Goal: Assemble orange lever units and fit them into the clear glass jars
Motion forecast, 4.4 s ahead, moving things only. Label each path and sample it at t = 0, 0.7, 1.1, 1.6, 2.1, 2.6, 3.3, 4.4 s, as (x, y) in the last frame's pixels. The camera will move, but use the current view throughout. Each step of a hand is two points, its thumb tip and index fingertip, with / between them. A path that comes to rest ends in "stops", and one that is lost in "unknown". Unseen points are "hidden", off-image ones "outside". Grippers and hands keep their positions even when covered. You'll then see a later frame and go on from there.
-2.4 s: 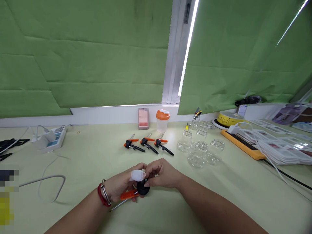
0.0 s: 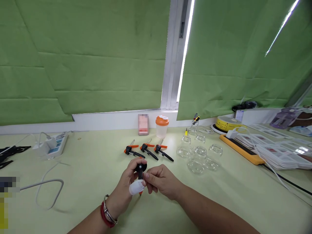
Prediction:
orange and black lever unit: (140, 170) (140, 162) (137, 166) (108, 156) (114, 155) (118, 150) (109, 162) (102, 173)
orange and black lever unit: (129, 150) (129, 150) (129, 150) (129, 150) (129, 150) (130, 149) (123, 165) (118, 175)
orange and black lever unit: (145, 148) (145, 148) (145, 148) (145, 148) (145, 148) (145, 148) (140, 164) (135, 175)
orange and black lever unit: (158, 149) (158, 149) (158, 149) (158, 149) (158, 149) (157, 147) (154, 160) (151, 172)
left hand: (146, 179)/(147, 165) (146, 174)/(138, 153) (144, 165)/(140, 157) (115, 152)/(112, 151) (119, 153)/(113, 148) (133, 156)/(134, 150) (128, 168)/(128, 163) (123, 180)/(125, 171)
right hand: (145, 174)/(144, 188) (147, 177)/(148, 181) (147, 175)/(146, 174) (157, 159)/(156, 150) (152, 160)/(151, 148) (151, 158)/(148, 149) (150, 170)/(144, 162) (145, 182)/(139, 168)

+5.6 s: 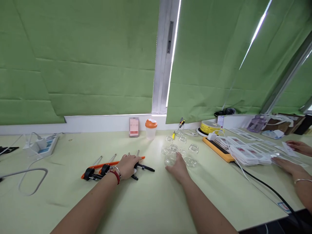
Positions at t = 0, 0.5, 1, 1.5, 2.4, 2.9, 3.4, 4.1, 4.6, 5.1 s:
orange and black lever unit: (136, 164) (133, 158) (119, 158) (120, 161) (129, 166) (128, 166) stops
clear glass jar: (170, 160) (166, 156) (162, 153) (156, 156) (149, 165) (148, 166) (148, 166) (147, 166) stops
left hand: (135, 169)/(142, 161) (133, 164)/(137, 155) (126, 160)/(123, 151) (126, 163)/(124, 154) (134, 172)/(133, 159) stops
right hand: (167, 165)/(176, 152) (167, 165)/(170, 151) (164, 161)/(169, 150) (166, 147)/(164, 149) (156, 154)/(154, 156) (155, 155)/(153, 157) (154, 156)/(153, 157) (156, 155)/(152, 155) (154, 166)/(150, 155) (155, 165)/(150, 156)

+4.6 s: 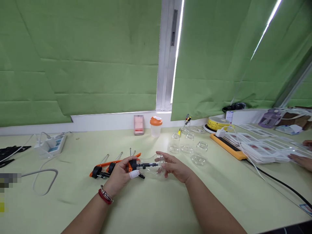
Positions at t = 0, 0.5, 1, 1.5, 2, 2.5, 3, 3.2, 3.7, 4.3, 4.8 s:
right hand: (162, 164)/(157, 153) (162, 163)/(157, 154) (164, 153)/(156, 159) (162, 164)/(158, 151) (163, 156)/(157, 160) (160, 165)/(157, 151) (162, 156)/(156, 157) (161, 163)/(158, 149) (161, 156)/(155, 155) (161, 159)/(157, 152) (161, 160)/(157, 150)

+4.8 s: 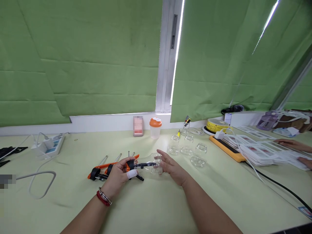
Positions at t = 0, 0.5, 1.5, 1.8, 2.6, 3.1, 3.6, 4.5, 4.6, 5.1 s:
right hand: (161, 161)/(157, 151) (161, 159)/(156, 157) (160, 161)/(156, 154) (162, 156)/(156, 160) (161, 159)/(156, 154) (162, 160)/(158, 150) (160, 160)/(156, 154) (160, 162)/(156, 152) (160, 161)/(156, 152) (161, 157)/(155, 156)

